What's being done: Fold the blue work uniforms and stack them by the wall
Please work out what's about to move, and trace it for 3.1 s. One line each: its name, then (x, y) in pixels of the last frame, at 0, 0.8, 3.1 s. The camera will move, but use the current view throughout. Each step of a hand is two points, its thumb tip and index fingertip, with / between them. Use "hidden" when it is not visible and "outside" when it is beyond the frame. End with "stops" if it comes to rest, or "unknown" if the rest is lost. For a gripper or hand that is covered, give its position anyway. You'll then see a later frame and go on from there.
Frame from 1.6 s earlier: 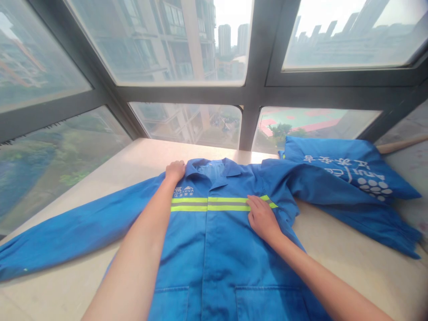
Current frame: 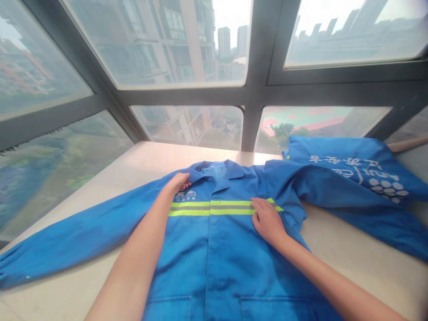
right hand: (255, 209)/(248, 203) (237, 174)/(232, 165) (239, 164)/(245, 168)

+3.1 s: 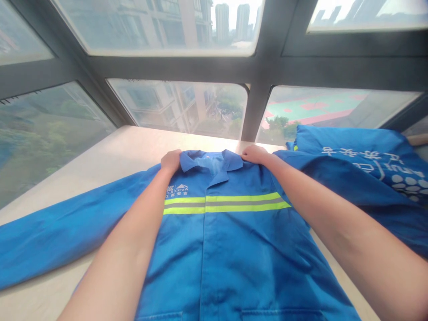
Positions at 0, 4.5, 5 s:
blue work jacket with reflective stripes: (209, 259) (200, 267) (203, 272)
right hand: (239, 156)/(245, 160) outside outside

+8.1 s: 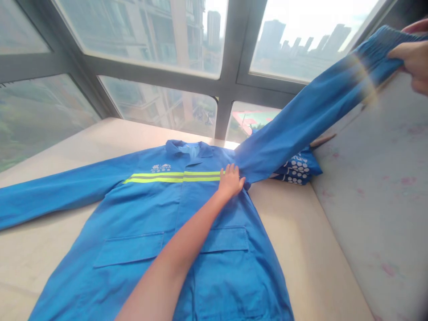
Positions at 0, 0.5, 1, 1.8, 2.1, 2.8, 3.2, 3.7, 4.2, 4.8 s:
blue work jacket with reflective stripes: hidden (183, 228) (182, 234) stops
left hand: (245, 181)/(240, 171) (250, 179)/(247, 173) (214, 267)/(210, 247) outside/(257, 288) outside/(247, 287) outside/(238, 286) (248, 309)/(249, 278) (253, 311)/(256, 274) outside/(259, 286) outside

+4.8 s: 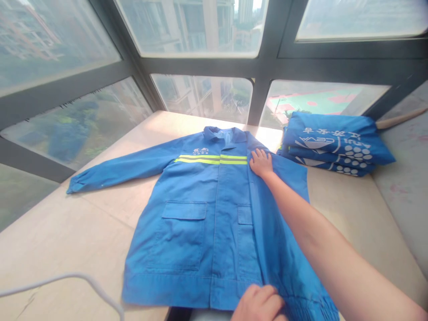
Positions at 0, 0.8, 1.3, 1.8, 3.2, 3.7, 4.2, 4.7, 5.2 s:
left hand: (286, 315)/(284, 312) (111, 181)/(122, 183) unknown
right hand: (252, 159)/(252, 152) (253, 174)/(250, 166) (254, 175)/(250, 168) (254, 175)/(251, 168) (251, 171)/(249, 164) (190, 145)/(188, 143) (193, 149)/(197, 141) (192, 224)/(196, 207) (168, 262)/(170, 242)

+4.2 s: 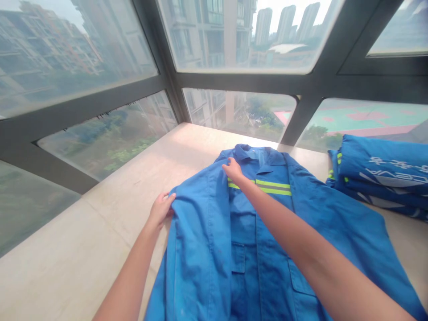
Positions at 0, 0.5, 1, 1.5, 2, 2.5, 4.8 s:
blue work jacket with reflective stripes: (258, 241) (253, 238) (252, 242) (252, 237) (252, 238) (253, 241) (281, 247)
left hand: (177, 194)/(174, 193) (179, 257)/(170, 249) (171, 295)/(168, 280) (164, 308)/(156, 282) (164, 301)/(160, 274) (165, 309)/(157, 281) outside
right hand: (225, 167)/(227, 159) (231, 275)/(232, 246) outside/(206, 304) outside outside/(264, 301) outside/(370, 303) (259, 206)/(260, 196)

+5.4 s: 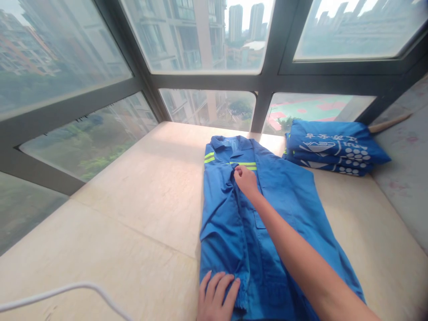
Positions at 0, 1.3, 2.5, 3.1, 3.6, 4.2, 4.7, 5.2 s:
left hand: (234, 307)/(239, 282) (241, 315)/(249, 310) unknown
right hand: (236, 171)/(234, 170) (235, 169)/(239, 174) (238, 173)/(237, 174) (238, 172)/(237, 174) (233, 191)/(233, 180) (221, 184)/(217, 176) (217, 174)/(216, 165) (224, 185)/(225, 174)

